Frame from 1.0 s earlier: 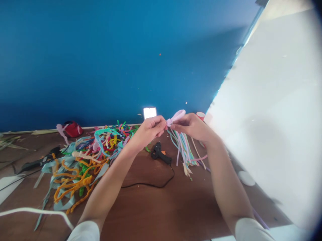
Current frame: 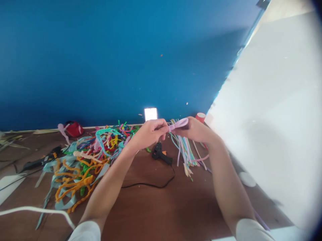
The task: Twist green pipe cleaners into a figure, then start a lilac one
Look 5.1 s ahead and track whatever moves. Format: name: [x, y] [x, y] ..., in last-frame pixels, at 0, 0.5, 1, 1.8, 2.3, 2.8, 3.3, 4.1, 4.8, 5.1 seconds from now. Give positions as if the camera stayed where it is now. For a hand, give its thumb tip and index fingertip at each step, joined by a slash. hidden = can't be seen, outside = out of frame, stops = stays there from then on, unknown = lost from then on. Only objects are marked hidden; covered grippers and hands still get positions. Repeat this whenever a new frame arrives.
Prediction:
looped lilac pipe cleaner: [178, 125] [171, 128] [178, 122] [173, 117] [178, 136] [174, 117] [175, 135] [181, 135] [170, 120] [172, 113]
left hand: [169, 128]/[167, 135] [164, 129]/[163, 136] [170, 127]/[167, 135] [163, 121]/[165, 131] [168, 135]/[166, 143] [163, 123]/[163, 131] [164, 135]/[164, 141] [166, 133]/[164, 140] [157, 129]/[158, 128] [161, 118]/[161, 127]
right hand: [172, 132]/[175, 134] [169, 128]/[171, 133] [173, 130]/[176, 133] [171, 129]/[172, 135] [173, 129]/[174, 131] [173, 131]/[171, 136] [171, 127]/[172, 132] [173, 129]/[173, 131] [168, 127]/[165, 132] [168, 125]/[167, 130]

